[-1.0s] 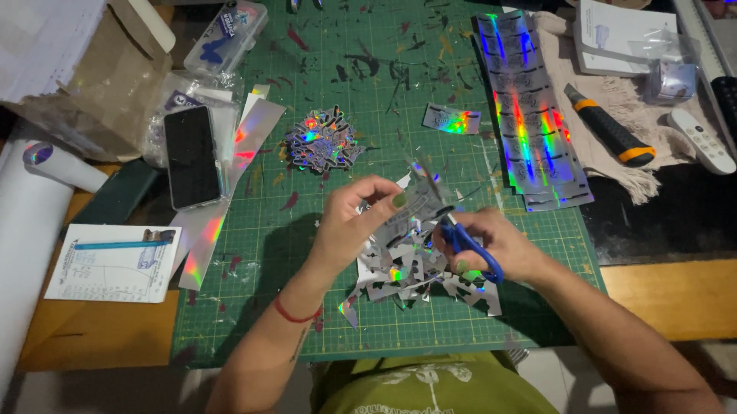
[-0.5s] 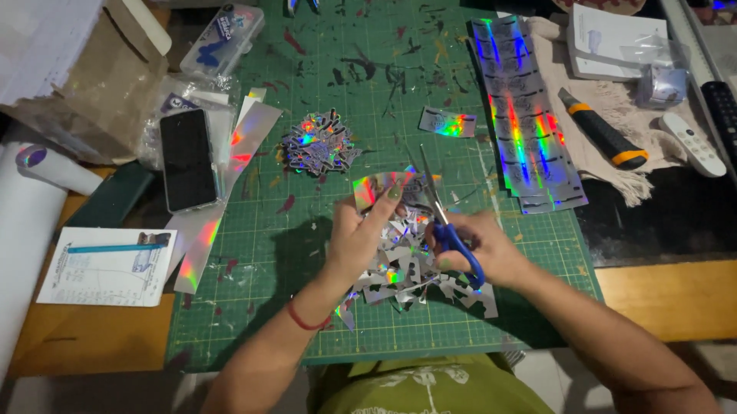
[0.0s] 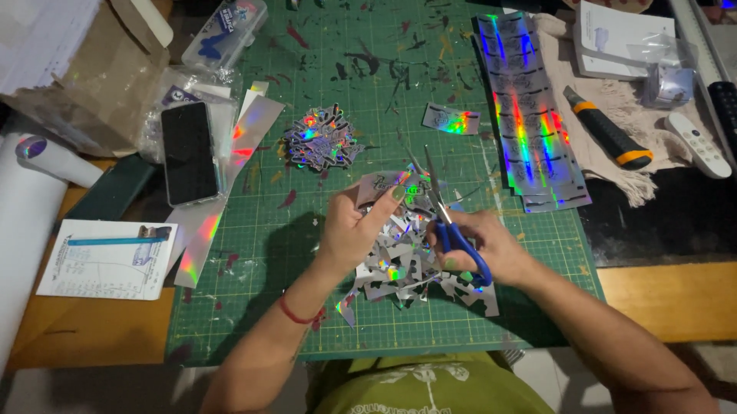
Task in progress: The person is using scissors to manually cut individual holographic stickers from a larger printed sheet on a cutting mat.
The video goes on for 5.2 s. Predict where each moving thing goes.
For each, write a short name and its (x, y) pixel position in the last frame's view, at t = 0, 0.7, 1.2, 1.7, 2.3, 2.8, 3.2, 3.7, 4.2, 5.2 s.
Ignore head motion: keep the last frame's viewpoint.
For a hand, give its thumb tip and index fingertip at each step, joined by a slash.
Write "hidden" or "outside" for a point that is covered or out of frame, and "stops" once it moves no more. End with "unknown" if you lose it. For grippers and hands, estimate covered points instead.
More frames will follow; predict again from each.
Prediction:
holographic sticker piece: (397, 191) (393, 188) (409, 206) (408, 205) (387, 179) (387, 171) (397, 166) (401, 169) (400, 169) (428, 165)
left hand: (395, 194)/(393, 214) (394, 200)/(389, 218) (419, 207)/(410, 230) (415, 209)/(411, 232) (390, 194)/(396, 205) (403, 200)/(394, 217) (403, 194)/(397, 215) stops
right hand: (434, 266)/(433, 251) (443, 269)/(449, 261) (450, 272)/(431, 259) (448, 266)/(437, 252) (445, 272)/(442, 259) (436, 267)/(440, 257) (431, 274)/(428, 260) (434, 280)/(431, 263) (435, 277)/(439, 264) (434, 276)/(434, 259)

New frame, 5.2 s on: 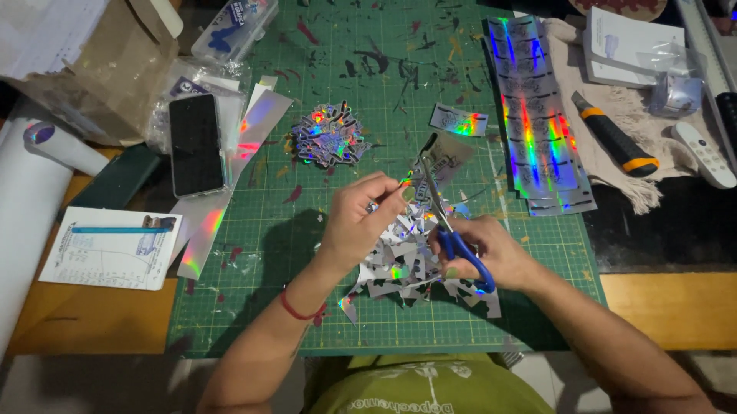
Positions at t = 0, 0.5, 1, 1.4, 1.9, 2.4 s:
holographic sticker piece: (438, 163) (445, 180) (444, 184) (445, 176) (441, 171) (433, 167)
left hand: (408, 192)/(403, 210) (407, 188)/(402, 200) (405, 188)/(397, 200) (403, 185)/(401, 199) (421, 203)/(414, 218) (421, 207)/(412, 220)
right hand: (439, 274)/(438, 257) (440, 279)/(444, 266) (438, 283)/(445, 270) (438, 278)/(445, 267) (461, 280)/(435, 269) (459, 270)/(444, 266)

